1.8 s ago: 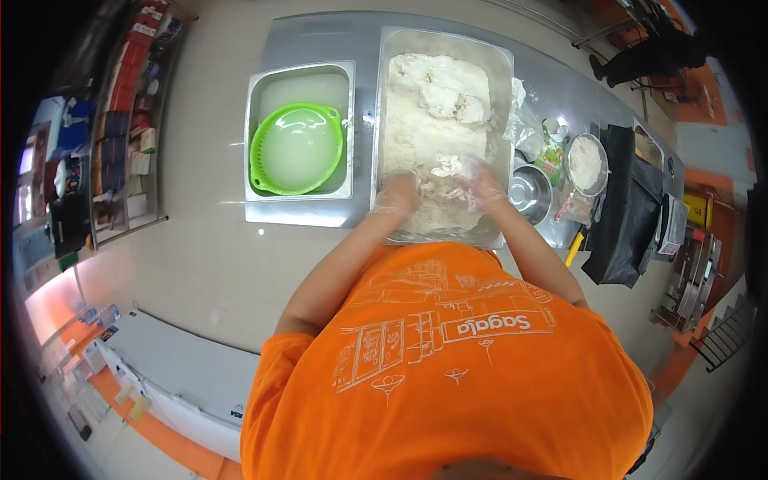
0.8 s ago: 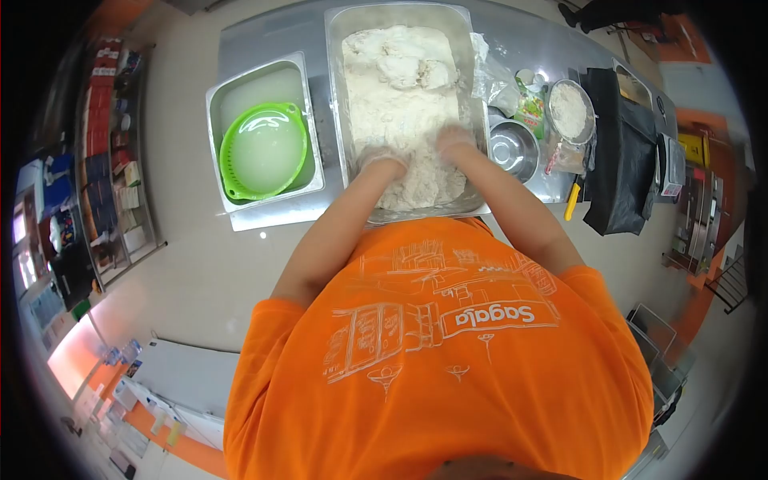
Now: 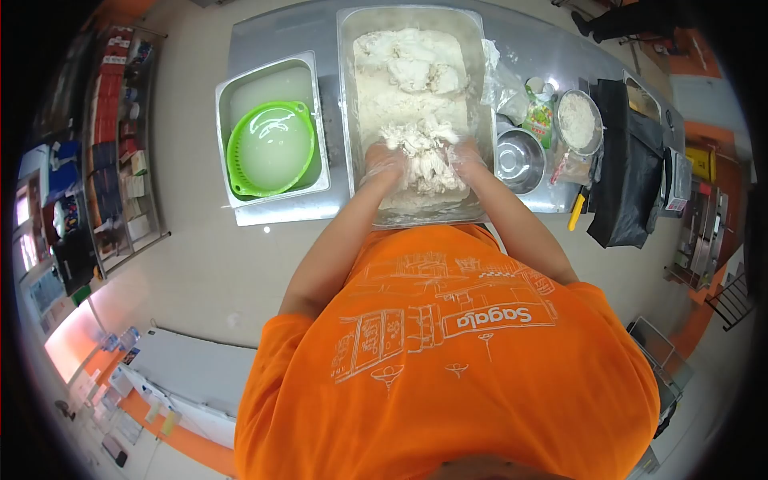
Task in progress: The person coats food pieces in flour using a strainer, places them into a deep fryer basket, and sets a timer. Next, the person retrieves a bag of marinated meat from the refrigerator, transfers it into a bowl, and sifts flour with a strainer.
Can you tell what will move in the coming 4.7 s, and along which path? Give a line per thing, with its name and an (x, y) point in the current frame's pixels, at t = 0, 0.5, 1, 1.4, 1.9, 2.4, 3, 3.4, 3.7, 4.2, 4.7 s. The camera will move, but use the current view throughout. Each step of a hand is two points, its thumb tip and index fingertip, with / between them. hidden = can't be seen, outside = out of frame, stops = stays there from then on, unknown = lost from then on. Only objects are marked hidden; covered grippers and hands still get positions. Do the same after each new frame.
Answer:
flour-coated food pieces: (426, 156) (418, 162) (425, 164) (435, 154) (424, 162) (411, 161) (419, 188) (419, 182) (421, 156) (418, 167) (426, 173)
left hand: (399, 151)/(386, 147) (395, 168)/(390, 152) (388, 161)/(390, 160) (408, 156)/(399, 142) (389, 151)/(381, 146) (402, 165)/(400, 149) (415, 168)/(398, 162) (399, 153)/(394, 155) (400, 148)/(384, 138) (396, 163)/(390, 152) (393, 176)/(397, 159)
right hand: (438, 149)/(444, 147) (438, 160)/(445, 143) (436, 148)/(443, 141) (456, 137)/(448, 132) (458, 133)/(452, 130) (409, 140)/(411, 124) (437, 173)/(434, 166) (425, 160)/(431, 149) (438, 153)/(447, 142) (444, 166)/(448, 156) (431, 170)/(423, 143)

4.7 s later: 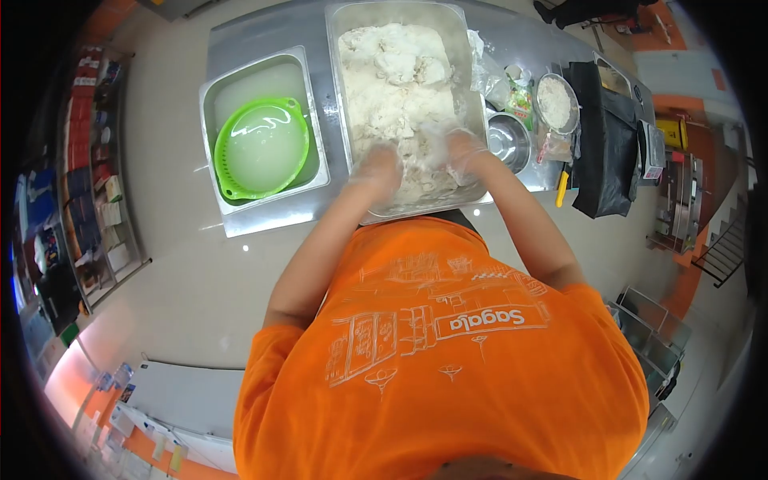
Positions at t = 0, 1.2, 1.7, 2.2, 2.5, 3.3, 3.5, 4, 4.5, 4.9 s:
round steel bowl: (508, 142) (505, 124) (551, 198) (421, 216) (387, 129) (333, 113) (320, 116) stops
flour-coated food pieces: (421, 162) (404, 169) (416, 166) (432, 117) (444, 106) (331, 114) (319, 118) (323, 118) (321, 117) (317, 118)
left hand: (392, 166)/(393, 149) (507, 160)/(486, 155) (526, 210)/(516, 212) (397, 249)/(390, 250) (362, 150)/(351, 153) (300, 148)/(299, 138) (290, 156)/(286, 146) (294, 156)/(294, 148) (297, 156)/(296, 149) (293, 159)/(283, 152)
right hand: (429, 157)/(418, 131) (436, 157)/(422, 139) (427, 134)/(421, 124) (430, 120)/(425, 109) (445, 90)/(430, 78) (409, 138)/(424, 112) (392, 179)/(391, 135) (391, 170)/(403, 159) (398, 148)/(399, 128) (384, 152)/(388, 134)

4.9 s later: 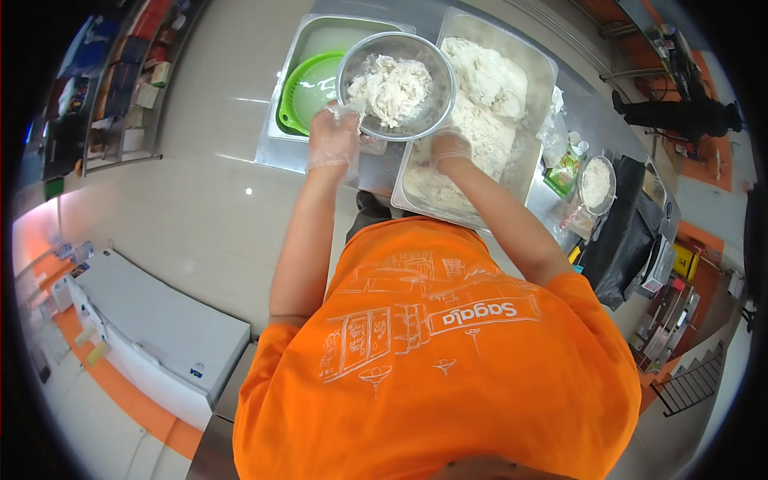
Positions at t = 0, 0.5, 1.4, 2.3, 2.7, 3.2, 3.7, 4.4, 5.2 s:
round steel bowl: (396, 86) (400, 84) (481, 104) (434, 90) (452, 92) (485, 120) (462, 102) (439, 90) (459, 92)
flour-coated food pieces: (392, 89) (395, 88) (477, 106) (429, 93) (447, 95) (484, 116) (461, 101) (437, 88) (458, 92)
left hand: (355, 112)/(347, 103) (360, 106)/(355, 99) (449, 106)/(437, 97) (399, 107)/(390, 99) (420, 104)/(412, 97) (457, 126)/(451, 119) (425, 110)/(410, 98) (407, 105)/(399, 98) (423, 103)/(412, 91)
right hand: (430, 152)/(441, 138) (448, 139)/(450, 126) (516, 125)/(514, 108) (475, 167)/(487, 150) (500, 149)/(508, 134) (501, 128)/(509, 109) (516, 150)/(514, 150) (447, 161)/(453, 151) (511, 153)/(514, 151)

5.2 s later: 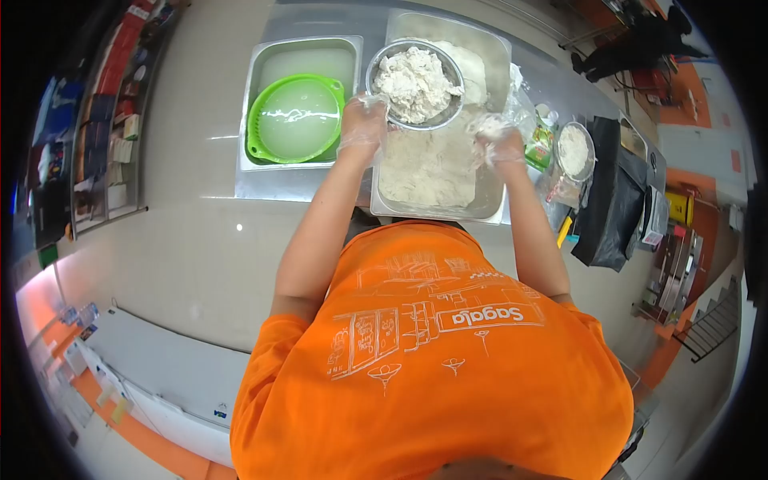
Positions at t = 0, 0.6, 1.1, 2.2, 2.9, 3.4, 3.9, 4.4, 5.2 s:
round steel bowl: (415, 85) (425, 106) (397, 80) (400, 88) (359, 68) (355, 80) (362, 85) (367, 81) (355, 86)
flour-coated food pieces: (414, 85) (424, 106) (397, 80) (399, 86) (359, 68) (355, 80) (361, 83) (367, 80) (356, 85)
left hand: (383, 103)/(372, 94) (397, 115)/(394, 110) (360, 100)/(349, 92) (363, 101)/(354, 92) (321, 88)/(314, 80) (316, 105)/(316, 96) (325, 105)/(324, 96) (326, 103)/(320, 92) (321, 110)/(320, 100)
right hand: (479, 133)/(481, 131) (440, 93)/(446, 90) (435, 192)/(441, 187) (464, 114)/(471, 105) (434, 126)/(439, 127) (444, 115)/(451, 110) (443, 84)/(449, 76) (429, 111)/(438, 114) (402, 142)/(403, 137)

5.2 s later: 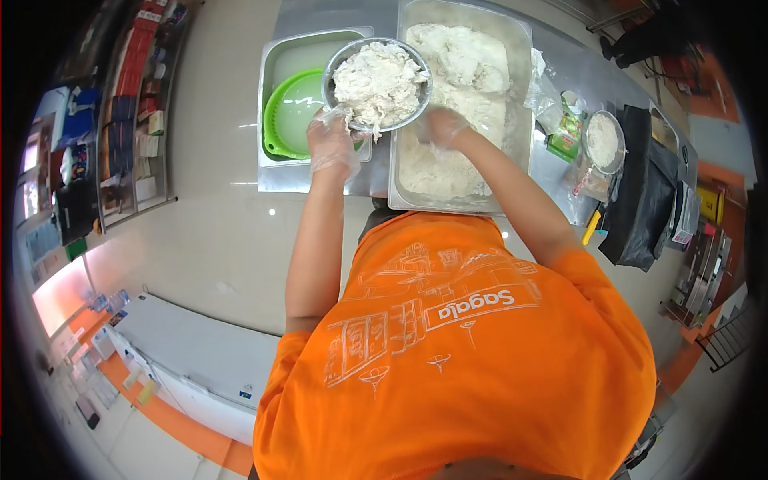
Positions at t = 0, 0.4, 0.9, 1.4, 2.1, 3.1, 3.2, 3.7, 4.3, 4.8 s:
round steel bowl: (377, 85) (380, 85) (394, 88) (393, 87) (403, 89) (408, 89) (410, 91) (409, 93) (409, 92) (424, 101)
flour-coated food pieces: (378, 84) (380, 84) (393, 87) (395, 87) (405, 89) (409, 89) (411, 91) (411, 93) (411, 92) (424, 99)
left hand: (344, 112)/(342, 100) (347, 108)/(346, 98) (355, 109)/(347, 97) (357, 110)/(346, 98) (367, 113)/(363, 102) (371, 113)/(362, 101) (373, 113)/(364, 100) (374, 115)/(367, 104) (374, 112)/(367, 100) (391, 114)/(383, 101)
right hand: (429, 137)/(429, 132) (427, 175)/(431, 166) (420, 99)/(431, 93) (399, 175)/(403, 168) (452, 151)/(461, 143) (468, 182)/(459, 171) (459, 176)/(447, 165) (459, 158)/(456, 153) (460, 166)/(467, 157) (440, 104)/(453, 95)

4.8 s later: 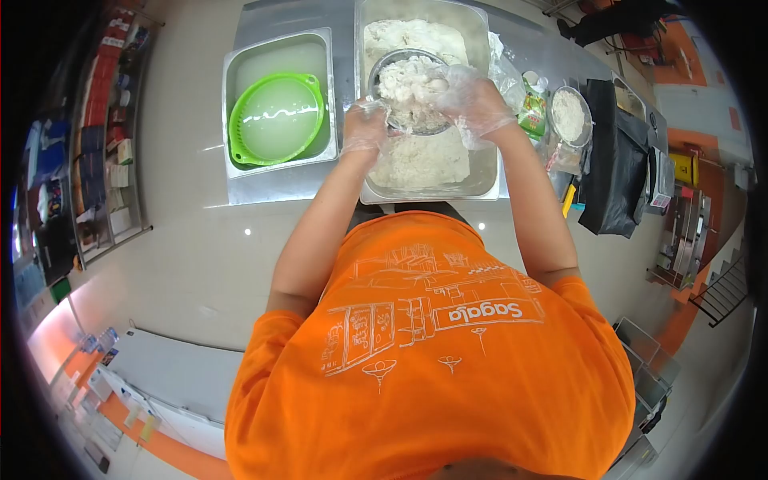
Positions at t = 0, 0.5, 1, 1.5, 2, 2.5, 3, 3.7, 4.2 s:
round steel bowl: (413, 92) (394, 75) (384, 76) (383, 80) (346, 107) (217, 178) (134, 141) outside hidden
flour-coated food pieces: (413, 91) (395, 75) (386, 75) (385, 79) (347, 107) (220, 178) (135, 141) outside hidden
left hand: (384, 106)/(373, 96) (360, 96)/(349, 86) (354, 98)/(351, 90) (348, 102)/(346, 93) (306, 138)/(309, 126) (193, 219)/(199, 205) (119, 172)/(124, 164) (126, 9)/(132, 6) unknown
right hand: (435, 92)/(444, 84) (415, 148)/(419, 143) (428, 146)/(421, 129) (394, 167)/(387, 152) (451, 129)/(446, 122) (424, 122)/(461, 97) (609, 153)/(606, 99) unknown

